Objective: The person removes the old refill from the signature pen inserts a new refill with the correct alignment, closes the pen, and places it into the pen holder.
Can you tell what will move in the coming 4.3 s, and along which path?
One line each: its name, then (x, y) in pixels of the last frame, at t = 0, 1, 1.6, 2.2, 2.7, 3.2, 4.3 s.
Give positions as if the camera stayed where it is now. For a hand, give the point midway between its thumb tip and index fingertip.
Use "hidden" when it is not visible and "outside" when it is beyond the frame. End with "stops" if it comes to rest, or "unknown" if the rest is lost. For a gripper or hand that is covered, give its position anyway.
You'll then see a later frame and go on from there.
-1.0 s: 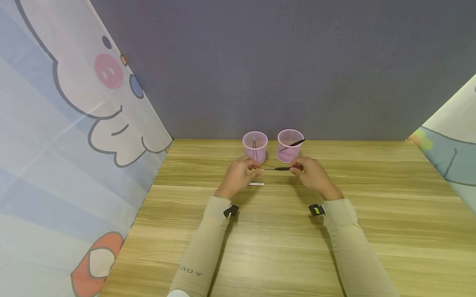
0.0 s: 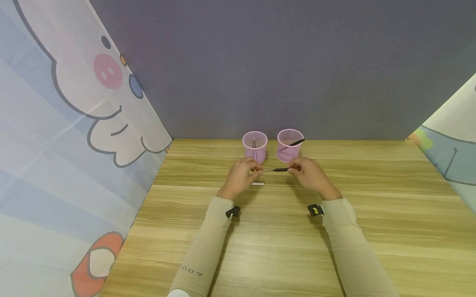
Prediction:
left hand: (263, 173) (261, 173) (260, 172) (258, 172) (257, 172) (255, 171) (252, 170)

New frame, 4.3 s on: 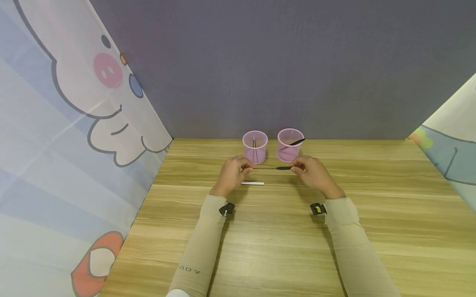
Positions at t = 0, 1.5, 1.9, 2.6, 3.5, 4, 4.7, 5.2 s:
thin pen refill: (262, 168) (258, 171) (255, 173) (252, 175) stops
left hand: (252, 170) (247, 172) (245, 174) (241, 177) (238, 178) (238, 179) (244, 164) (248, 144)

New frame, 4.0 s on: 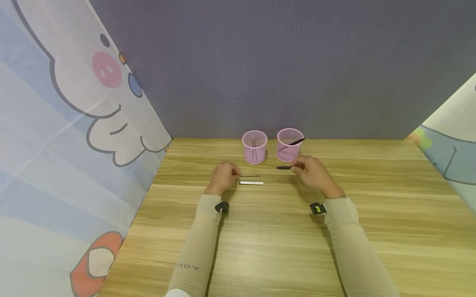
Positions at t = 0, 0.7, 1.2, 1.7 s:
left hand: (238, 178) (243, 164) (248, 144) unknown

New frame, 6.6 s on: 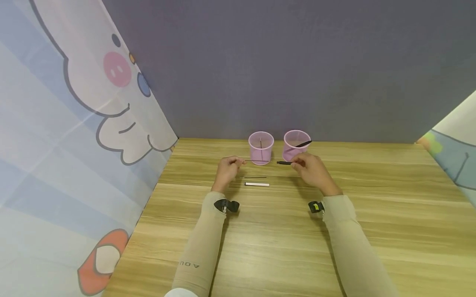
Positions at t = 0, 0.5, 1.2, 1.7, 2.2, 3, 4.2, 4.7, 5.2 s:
thin pen refill: (254, 160) (258, 160) (258, 160) (258, 160) (259, 160) (262, 162) (269, 162) stops
left hand: (243, 161) (243, 161) (244, 161) (245, 161) (247, 161) (250, 162) (258, 164) (260, 166) (262, 165)

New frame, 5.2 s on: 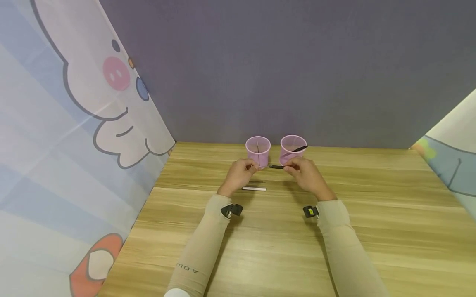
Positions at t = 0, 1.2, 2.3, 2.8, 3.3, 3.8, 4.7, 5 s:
white pen barrel: (254, 189) (254, 189) (259, 186) (256, 177) (253, 172) (252, 171) (255, 172) (256, 172)
left hand: (258, 169) (255, 180) (253, 190) (251, 181) (248, 176) stops
right hand: (286, 169) (293, 166) (295, 165) (298, 163) (299, 164) (297, 165) (293, 167) (291, 167)

